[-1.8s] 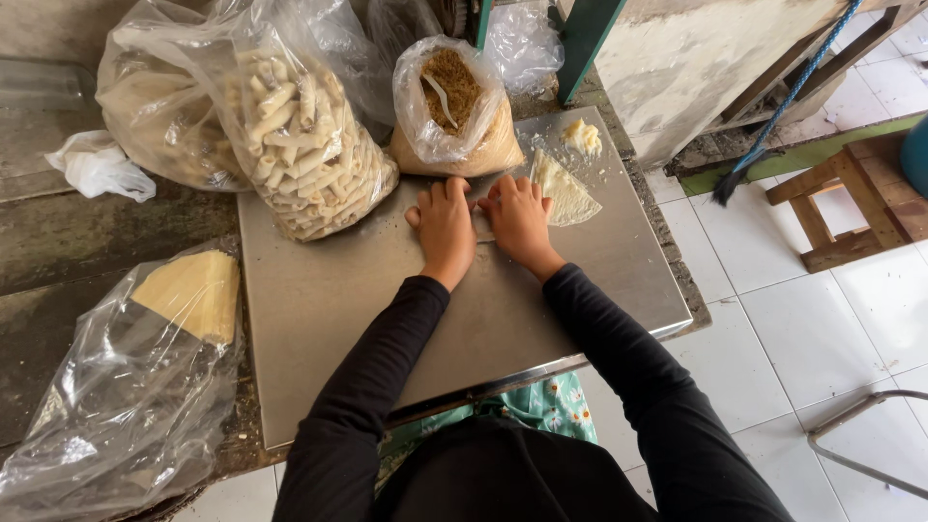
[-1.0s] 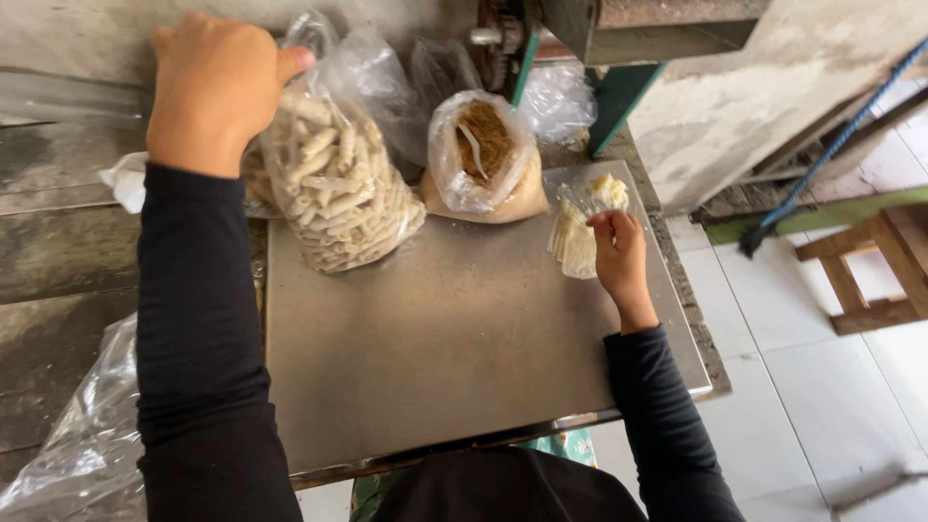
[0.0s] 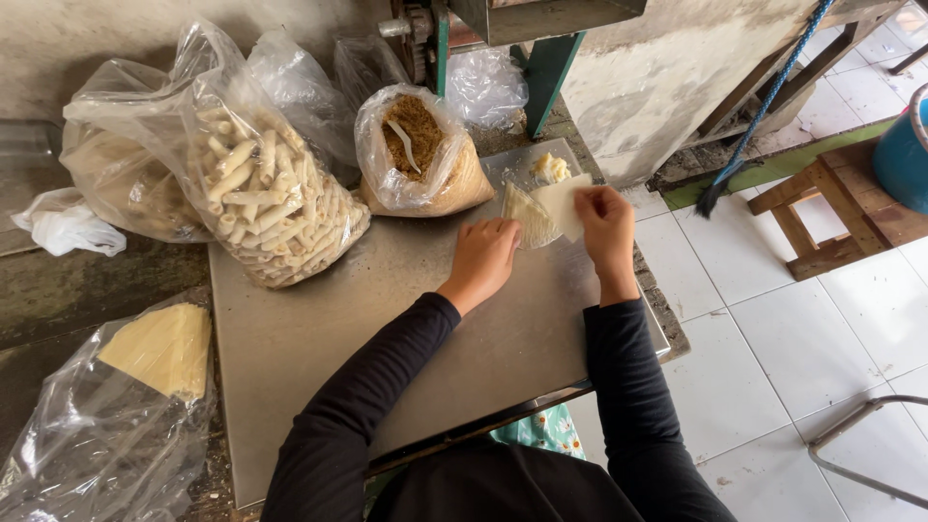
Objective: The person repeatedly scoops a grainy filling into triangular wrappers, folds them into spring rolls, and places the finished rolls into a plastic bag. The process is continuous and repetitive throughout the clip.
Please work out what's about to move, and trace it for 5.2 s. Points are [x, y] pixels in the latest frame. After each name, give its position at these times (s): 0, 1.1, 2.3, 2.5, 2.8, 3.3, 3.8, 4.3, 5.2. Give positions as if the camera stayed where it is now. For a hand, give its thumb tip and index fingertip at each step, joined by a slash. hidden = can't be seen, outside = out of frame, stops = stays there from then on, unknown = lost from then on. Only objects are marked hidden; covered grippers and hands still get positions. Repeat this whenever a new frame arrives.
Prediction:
triangular spring roll wrapper: [563, 204] [465, 279] [465, 280] [468, 282] [471, 283] [472, 281] [472, 285] [473, 283] [464, 280]
small pale plastic spoon: [403, 142] [390, 118] [451, 121] [495, 171] [495, 271] [489, 291] [514, 282] [417, 140] [417, 140]
left hand: [515, 239]/[516, 233] [442, 288]/[433, 286] [441, 289]/[433, 275] [442, 291]/[434, 276] [445, 293]/[438, 279] [449, 292]/[441, 277] [448, 289]/[445, 280] [455, 293]/[453, 293] [457, 301]/[454, 299]
right hand: [575, 195]/[573, 197] [389, 124]/[394, 120] [487, 103]/[474, 107] [532, 159]/[516, 162] [528, 257]/[516, 258] [516, 306]/[505, 298] [536, 301]/[531, 294] [437, 179]/[440, 151] [476, 297]/[477, 281]

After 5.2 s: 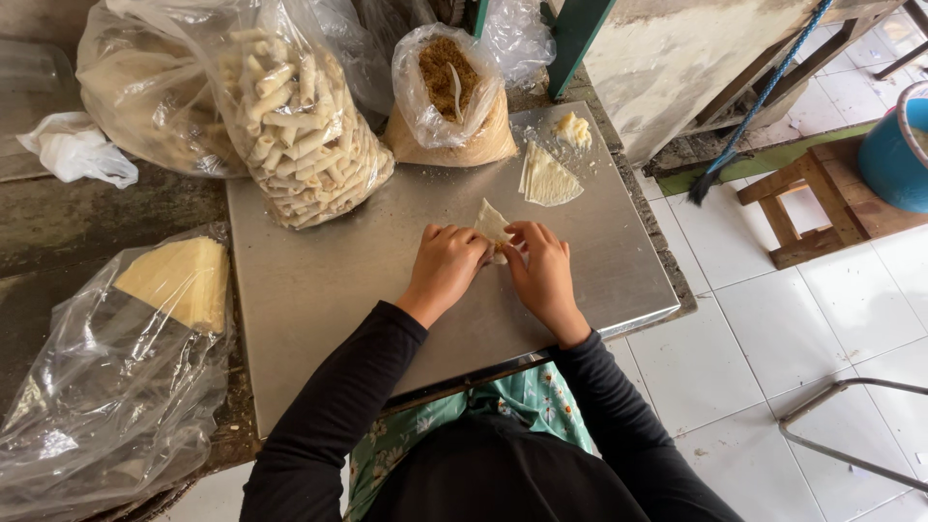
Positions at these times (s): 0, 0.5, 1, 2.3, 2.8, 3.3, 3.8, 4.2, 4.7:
left hand: [486, 254]/[484, 252] [489, 261]/[483, 254] [491, 264]/[482, 256] [488, 246]/[486, 245] [487, 243]/[478, 243] [489, 240]/[479, 241] [490, 238]/[482, 239] [488, 235]/[482, 235] [479, 243]/[469, 237]
right hand: [507, 249]/[510, 232] [503, 256]/[499, 246] [500, 254]/[498, 248] [504, 246]/[507, 241] [497, 244]/[504, 238] [503, 240]/[504, 235] [499, 239]/[503, 231] [500, 243]/[504, 234] [492, 233]/[504, 224]

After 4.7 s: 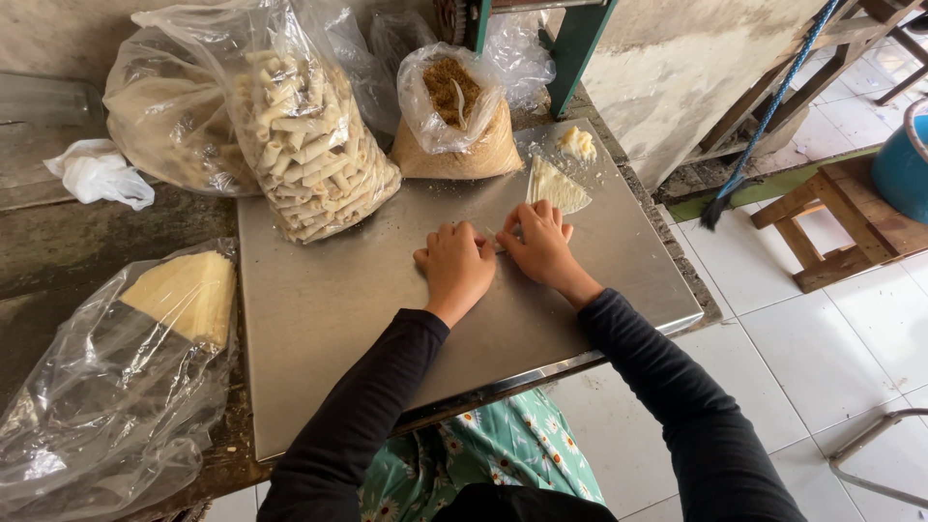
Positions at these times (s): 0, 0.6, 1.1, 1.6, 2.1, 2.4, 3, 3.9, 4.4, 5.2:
triangular spring roll wrapper: [557, 187] [557, 187] [542, 181] [554, 186] [581, 161] [552, 160] [483, 230] [478, 236] [483, 239] [494, 240]
small pale plastic spoon: [460, 100] [460, 100] [460, 100] [460, 100] [460, 100] [460, 100] [460, 100] [451, 86] [480, 86] [507, 233]
left hand: [487, 248]/[476, 242] [487, 208]/[480, 206] [463, 161]/[458, 154] outside [545, 224]/[555, 217] [499, 209]/[504, 200] [473, 242]/[470, 232] [476, 243]/[468, 232] [469, 240]/[466, 233] [466, 245]/[465, 237]
right hand: [500, 239]/[511, 230] [497, 187]/[509, 183] [541, 211]/[546, 202] [550, 194]/[552, 192] [589, 147]/[585, 142] [547, 161]/[544, 156] [486, 126]/[492, 105] [448, 61]/[449, 59] [525, 62]/[514, 64] [540, 227]/[532, 222]

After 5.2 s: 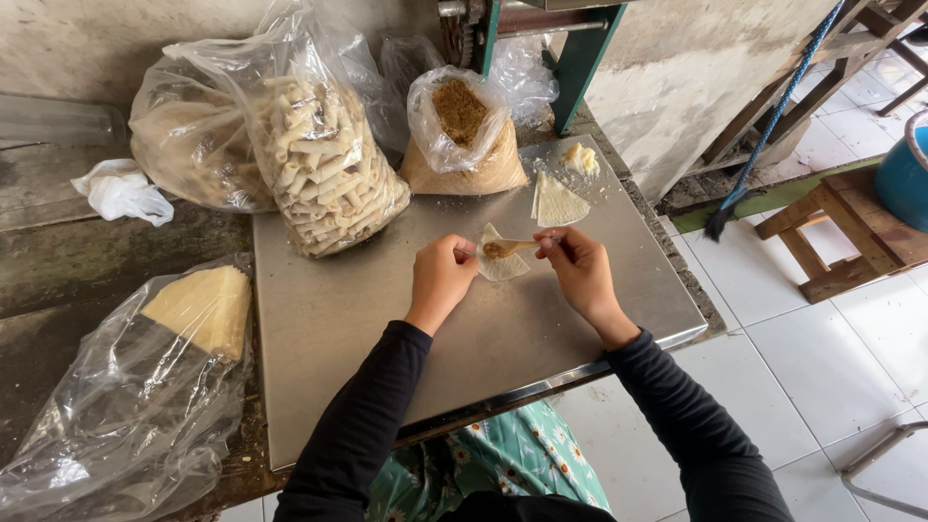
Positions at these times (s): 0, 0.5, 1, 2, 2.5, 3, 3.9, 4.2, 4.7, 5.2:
small pale plastic spoon: [512, 246] [516, 268] [529, 148] [457, 127] stops
left hand: [473, 258]/[472, 250] [474, 258]/[473, 250] [473, 254]/[474, 246] [489, 260]/[483, 259] [489, 260]/[483, 258] [488, 264]/[483, 258] [486, 255]/[482, 254] [488, 260]/[478, 261] [490, 250]/[483, 249] [490, 246]/[484, 248]
right hand: [545, 241]/[537, 237] [551, 288]/[542, 278] [557, 179]/[554, 167] [522, 265]/[533, 262] [507, 265]/[512, 251] [500, 271]/[496, 260] [496, 259]/[502, 253] [501, 254]/[504, 250] [498, 253]/[509, 250] [501, 246]/[506, 242]

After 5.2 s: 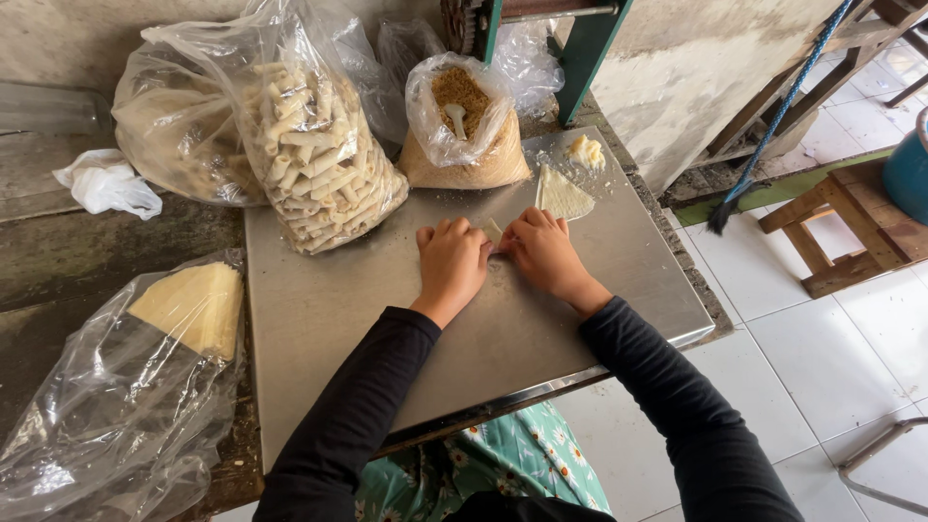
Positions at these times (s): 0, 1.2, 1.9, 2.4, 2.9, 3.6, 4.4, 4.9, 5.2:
triangular spring roll wrapper: [564, 196] [564, 196] [556, 192] [550, 189] [549, 192] [554, 182] [566, 178] [508, 250] [504, 258]
left hand: [490, 246]/[483, 248] [482, 256]/[482, 246] [499, 244]/[479, 238] [420, 129]/[393, 131] outside [535, 215]/[538, 207] [528, 211]/[539, 201] [483, 236]/[479, 237] [497, 268]/[470, 258]
right hand: [501, 246]/[506, 242] [501, 246]/[503, 240] [514, 190]/[526, 194] [543, 218]/[552, 205] [544, 218]/[551, 209] [545, 223]/[551, 208] [576, 170]/[575, 169] [504, 249]/[498, 244] [511, 162]/[519, 156]

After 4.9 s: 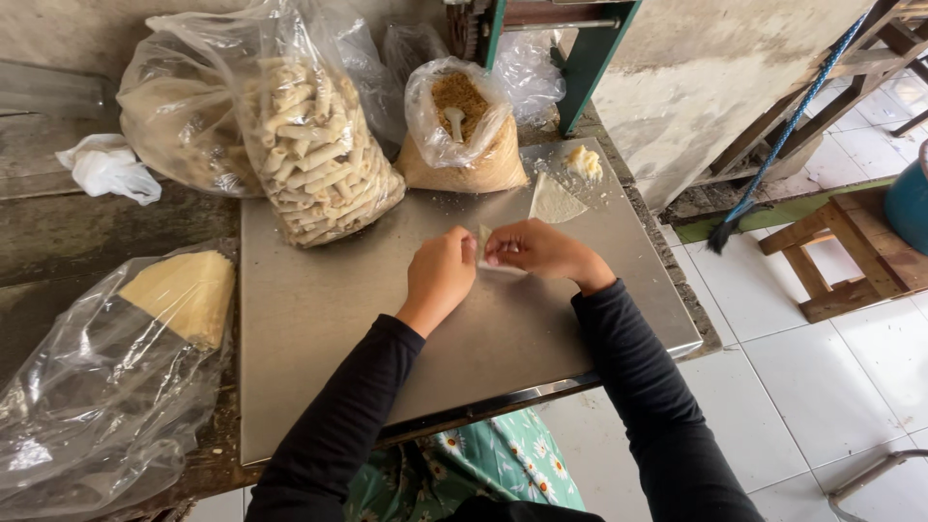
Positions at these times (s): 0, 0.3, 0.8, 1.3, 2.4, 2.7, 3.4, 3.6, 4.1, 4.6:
small pale plastic spoon: [455, 123] [455, 123] [436, 120] [448, 102] [527, 224] [511, 258] [526, 264] [538, 216] [442, 109] [442, 109]
left hand: [472, 240]/[469, 242] [485, 273]/[458, 262] [479, 278]/[458, 270] [478, 271]/[466, 260] [474, 283]/[460, 281] [457, 278]/[457, 272] [466, 279]/[453, 267] [471, 275]/[457, 267] [474, 263]/[469, 261] [476, 269]/[471, 269]
right hand: [493, 254]/[486, 249] [501, 169]/[509, 163] [441, 147]/[438, 134] [452, 71]/[453, 79] [575, 202]/[558, 208] [554, 248]/[541, 246] [561, 277]/[551, 271] [570, 232]/[565, 228] [482, 182]/[483, 158] [519, 266]/[529, 262]

